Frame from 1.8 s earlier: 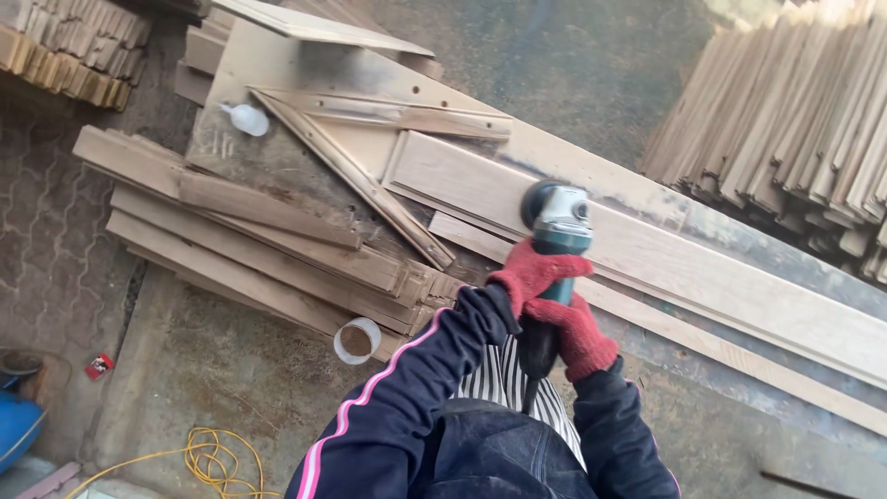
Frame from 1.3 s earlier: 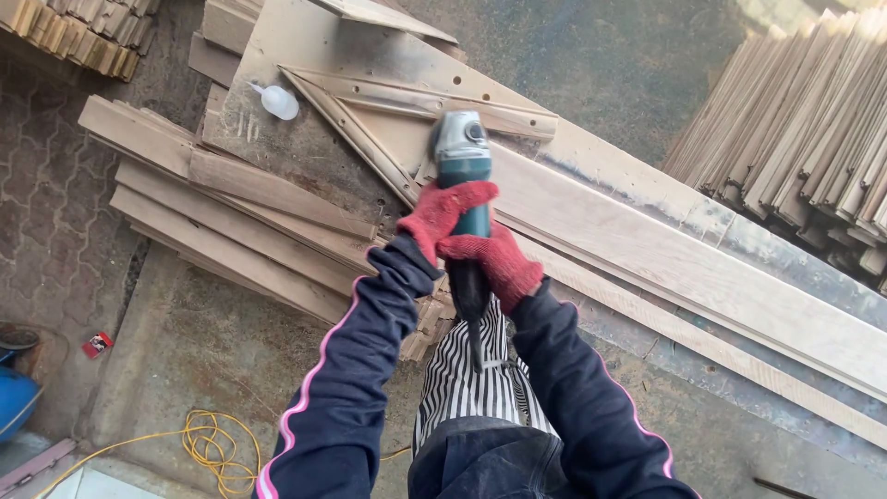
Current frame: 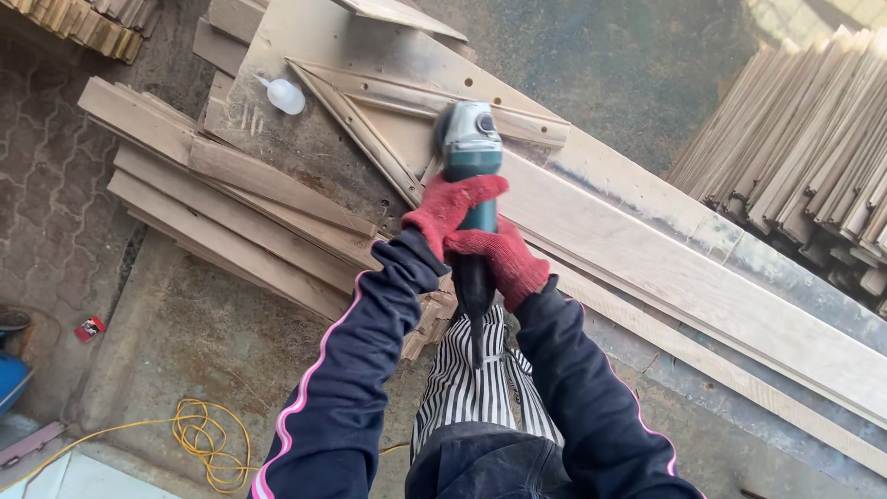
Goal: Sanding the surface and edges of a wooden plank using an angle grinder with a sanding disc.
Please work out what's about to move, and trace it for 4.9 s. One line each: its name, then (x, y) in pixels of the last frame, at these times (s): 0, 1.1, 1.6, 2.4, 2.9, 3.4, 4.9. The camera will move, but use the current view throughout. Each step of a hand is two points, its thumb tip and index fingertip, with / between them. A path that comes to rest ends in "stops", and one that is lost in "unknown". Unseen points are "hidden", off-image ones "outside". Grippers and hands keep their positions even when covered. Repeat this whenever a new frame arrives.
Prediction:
teal and silver angle grinder: (473, 175) (495, 203) (598, 262) (657, 320) (665, 336) (690, 347) (644, 297)
left hand: (510, 182)/(486, 174) (525, 209)/(510, 196) (618, 269)/(601, 251) (691, 325)/(648, 302) (701, 358)/(664, 329) (711, 362)/(684, 335) (668, 297)/(631, 278)
right hand: (442, 244)/(454, 230) (461, 269)/(471, 254) (564, 320)/(573, 302) (649, 385)/(652, 365) (646, 398)/(651, 377) (665, 404)/(669, 384) (634, 362)/(638, 349)

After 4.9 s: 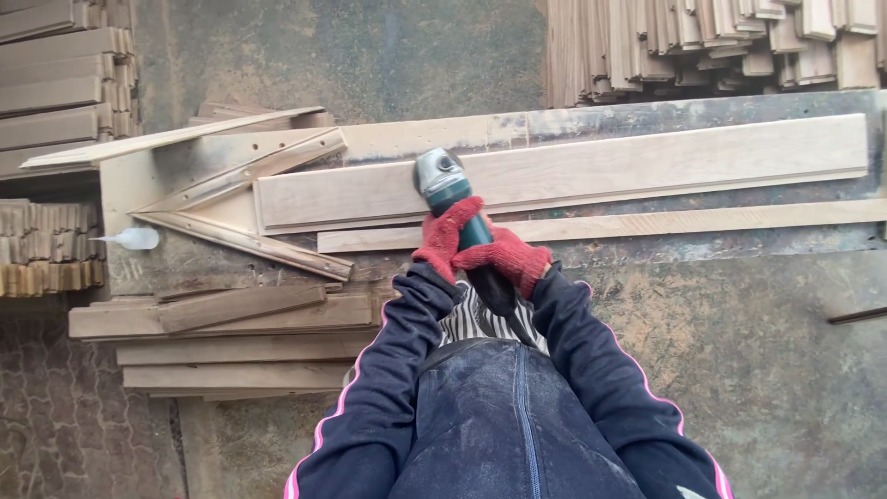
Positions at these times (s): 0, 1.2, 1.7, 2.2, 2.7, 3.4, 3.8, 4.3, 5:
teal and silver angle grinder: (455, 209) (439, 201) (469, 203) (533, 192) (481, 202) (574, 193) (573, 215) (561, 218) (565, 219)
left hand: (484, 197)/(465, 201) (466, 187)/(452, 195) (495, 191)/(484, 197) (558, 192)/(541, 189) (509, 198)/(494, 196) (599, 202)/(582, 193) (600, 224)/(580, 214) (592, 227)/(571, 218) (585, 234)/(573, 220)
right hand: (449, 261)/(463, 250) (429, 254)/(439, 235) (456, 258)/(464, 244) (510, 250)/(518, 236) (467, 262)/(476, 246) (555, 251)/(560, 238) (557, 279)/(561, 263) (551, 279)/(556, 265) (559, 276)/(566, 261)

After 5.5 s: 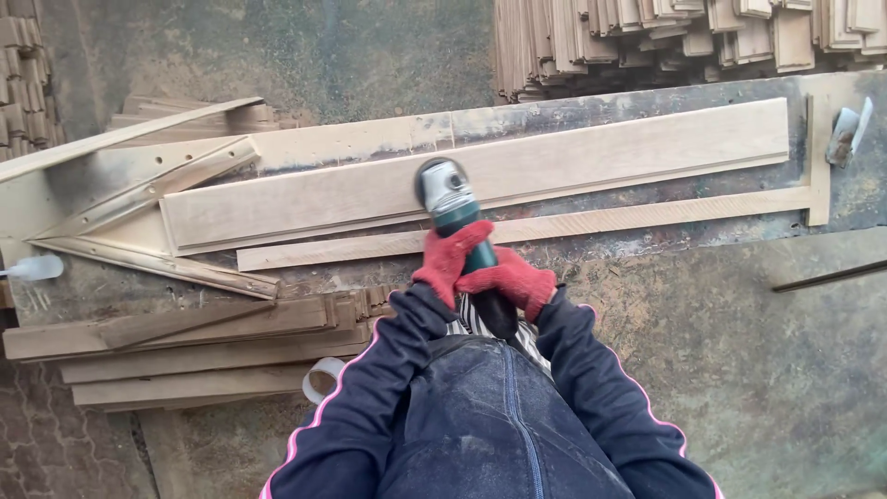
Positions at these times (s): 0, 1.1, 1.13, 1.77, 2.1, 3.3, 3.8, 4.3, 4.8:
teal and silver angle grinder: (459, 222) (523, 209) (511, 208) (498, 170) (450, 183) (391, 210) (454, 192) (425, 216) (507, 204)
left hand: (497, 222)/(477, 215) (549, 215)/(533, 208) (535, 216)/(521, 208) (520, 183)/(517, 167) (483, 186)/(469, 178) (418, 195)/(418, 199) (476, 187)/(473, 188) (460, 215)/(446, 212) (534, 211)/(516, 201)
right hand: (462, 289)/(468, 270) (502, 274)/(510, 259) (492, 272)/(500, 258) (474, 232)/(480, 216) (430, 248)/(436, 230) (380, 269)/(390, 250) (434, 257)/(444, 240) (421, 285)/(429, 265) (476, 271)/(485, 255)

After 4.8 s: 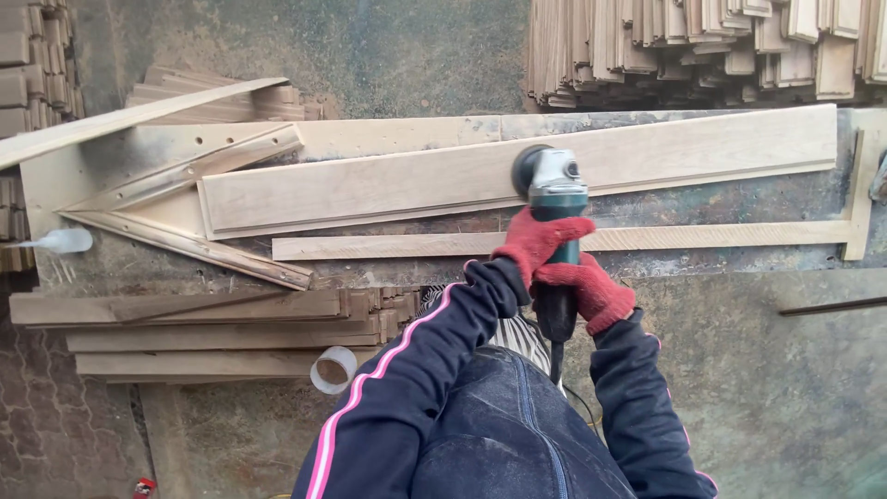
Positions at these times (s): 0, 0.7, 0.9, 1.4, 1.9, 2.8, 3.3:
teal and silver angle grinder: (557, 215) (540, 215) (588, 217) (468, 223) (566, 221) (512, 195) (772, 308)
left hand: (582, 224)/(560, 211) (568, 222)/(549, 210) (611, 225)/(586, 212) (493, 219)/(480, 216) (588, 221)/(564, 207) (538, 197)/(519, 187) (746, 327)/(744, 292)
right hand: (524, 282)/(532, 265) (518, 279)/(525, 261) (555, 277)/(561, 262) (468, 294)/(476, 272) (541, 281)/(545, 267) (493, 264)/(498, 246) (688, 358)/(696, 312)

